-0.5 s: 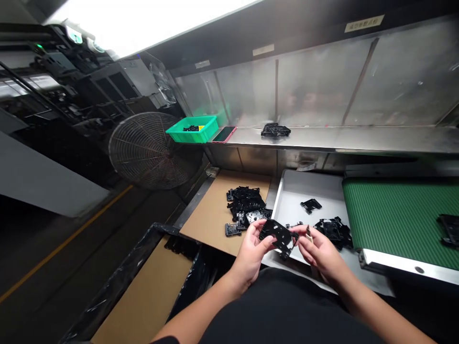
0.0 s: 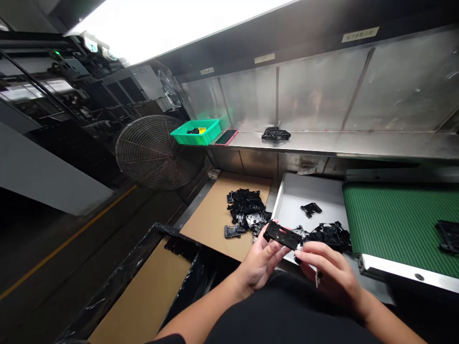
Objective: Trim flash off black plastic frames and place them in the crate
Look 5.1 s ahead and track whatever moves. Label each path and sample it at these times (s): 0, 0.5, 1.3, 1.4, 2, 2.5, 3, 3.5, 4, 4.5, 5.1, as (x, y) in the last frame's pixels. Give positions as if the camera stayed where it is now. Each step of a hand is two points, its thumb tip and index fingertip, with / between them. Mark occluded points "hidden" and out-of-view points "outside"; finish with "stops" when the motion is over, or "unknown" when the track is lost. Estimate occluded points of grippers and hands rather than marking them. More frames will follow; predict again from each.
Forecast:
slim metal trimming knife: (317, 275) (305, 269) (285, 261) (286, 262) (318, 266) (321, 271) (317, 260) (320, 281) (328, 270) (323, 258) (342, 287)
black plastic frame: (284, 236) (275, 238) (275, 248) (276, 249) (280, 254) (280, 253) (284, 268) (280, 253) (287, 243) (291, 244) (288, 255)
left hand: (277, 245)/(276, 221) (277, 254)/(265, 215) (280, 271)/(263, 221) (280, 274)/(264, 223) (273, 268)/(272, 225) (287, 300)/(264, 220) (280, 324)/(277, 233) (284, 303)/(265, 219) (289, 275)/(274, 220) (284, 246)/(286, 241) (298, 314)/(272, 222)
right hand: (306, 260)/(297, 257) (311, 252)/(290, 247) (293, 262)/(289, 266) (294, 265)/(289, 269) (297, 271)/(291, 246) (297, 277)/(300, 265) (299, 270)/(290, 237) (299, 279)/(295, 251) (299, 267)/(300, 252) (296, 258)/(302, 253) (315, 280)/(307, 262)

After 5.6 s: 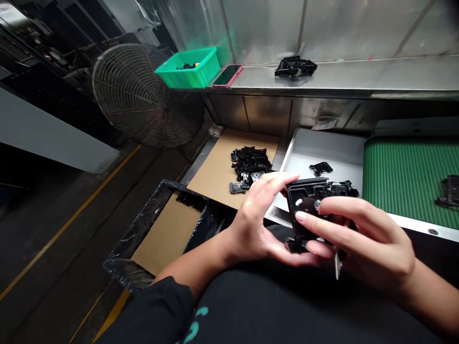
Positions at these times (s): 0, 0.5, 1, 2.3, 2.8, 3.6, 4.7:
slim metal trimming knife: (337, 262) (383, 255) (411, 236) (367, 221) (365, 244) (368, 250) (352, 219)
black plastic frame: (310, 212) (317, 215) (323, 223) (313, 240) (298, 211) (301, 215) (303, 206)
left hand: (322, 270)/(305, 179) (327, 283)/(309, 178) (315, 307)/(301, 177) (297, 314)/(305, 194) (298, 282)/(273, 171) (295, 287)/(281, 177) (290, 208)/(291, 202)
right hand: (313, 236)/(300, 218) (334, 228)/(354, 230) (364, 220)/(359, 234) (330, 259)/(321, 201) (318, 257)/(335, 208) (318, 250)/(332, 216) (308, 221)/(319, 215)

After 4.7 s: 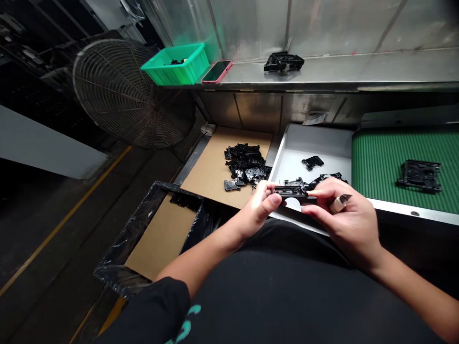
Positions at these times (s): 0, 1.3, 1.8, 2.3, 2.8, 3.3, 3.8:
slim metal trimming knife: (340, 203) (349, 225) (317, 243) (334, 223) (273, 185) (202, 170) (177, 170)
black plastic frame: (294, 194) (292, 197) (294, 205) (289, 205) (243, 186) (186, 178) (167, 176)
left hand: (281, 195)/(284, 192) (286, 243)/(275, 167) (300, 262)/(284, 176) (290, 259)/(275, 177) (233, 234)/(221, 162) (169, 221)/(159, 158) (150, 212)/(140, 160)
right hand: (299, 208)/(310, 202) (311, 227)/(313, 208) (292, 239)/(288, 204) (304, 223)/(305, 194) (255, 191)/(251, 194) (192, 182)/(191, 182) (171, 178)/(170, 179)

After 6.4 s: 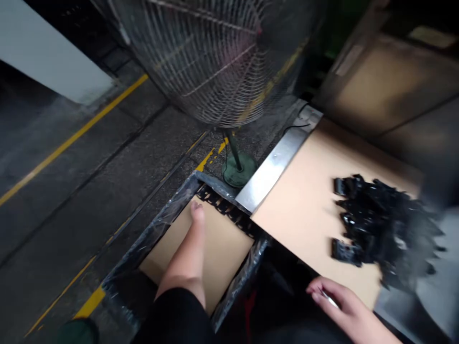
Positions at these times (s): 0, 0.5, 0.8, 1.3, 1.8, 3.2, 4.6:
slim metal trimming knife: (328, 299) outside outside outside hidden hidden hidden
black plastic frame: (347, 252) (347, 252) (347, 252) (382, 284) hidden hidden hidden
left hand: (204, 195)/(199, 195) (291, 235)/(287, 224) (339, 269)/(334, 235) (387, 306)/(367, 261) unknown
right hand: (312, 293)/(310, 302) outside outside outside unknown

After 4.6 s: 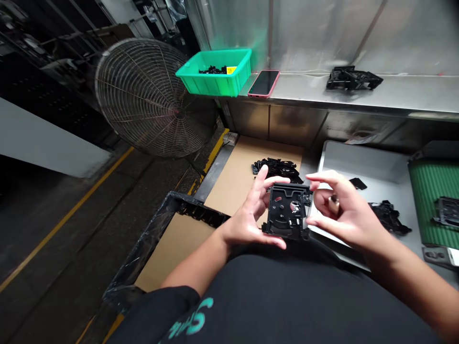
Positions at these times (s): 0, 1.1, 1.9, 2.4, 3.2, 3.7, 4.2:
slim metal trimming knife: (334, 203) (346, 238) (364, 237) (368, 230) (361, 217) (362, 221) (360, 232)
black plastic frame: (288, 211) (290, 203) (300, 201) (305, 197) (307, 200) (305, 201) (305, 204)
left hand: (287, 255)/(267, 167) (302, 256)/(257, 167) (294, 258)/(270, 159) (305, 236)/(282, 156) (301, 205)/(291, 174) (302, 218)/(289, 169) (303, 249)/(284, 164)
right hand: (304, 218)/(305, 181) (308, 230)/(313, 205) (314, 234)/(325, 208) (315, 226)/(326, 210) (318, 216)/(328, 210) (315, 223)/(326, 212) (321, 234)/(327, 220)

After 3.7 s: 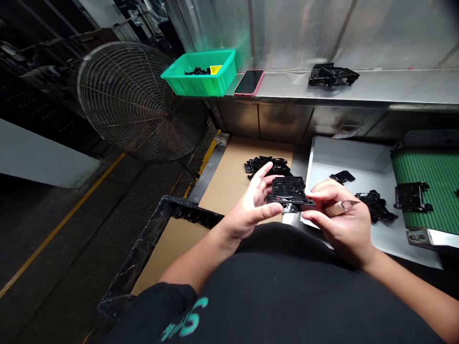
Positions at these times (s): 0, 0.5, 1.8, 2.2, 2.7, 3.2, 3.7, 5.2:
slim metal trimming knife: (340, 207) (339, 218) (335, 206) (322, 211) (282, 209) (250, 208) (250, 227) (307, 194)
black plastic frame: (290, 193) (287, 195) (274, 199) (265, 202) (231, 192) (203, 223) (214, 239) (207, 228)
left hand: (284, 208)/(274, 164) (287, 237)/(265, 158) (282, 258)/(246, 169) (273, 264)/(240, 178) (245, 227)/(236, 177) (213, 225)/(205, 221) (217, 240)/(214, 239) (268, 201)/(281, 196)
right hand: (299, 213)/(308, 201) (306, 223)/(309, 209) (314, 210)/(308, 184) (301, 216)/(293, 215) (261, 215)/(261, 213) (237, 222)/(238, 219) (241, 234)/(243, 234) (287, 183)/(285, 188)

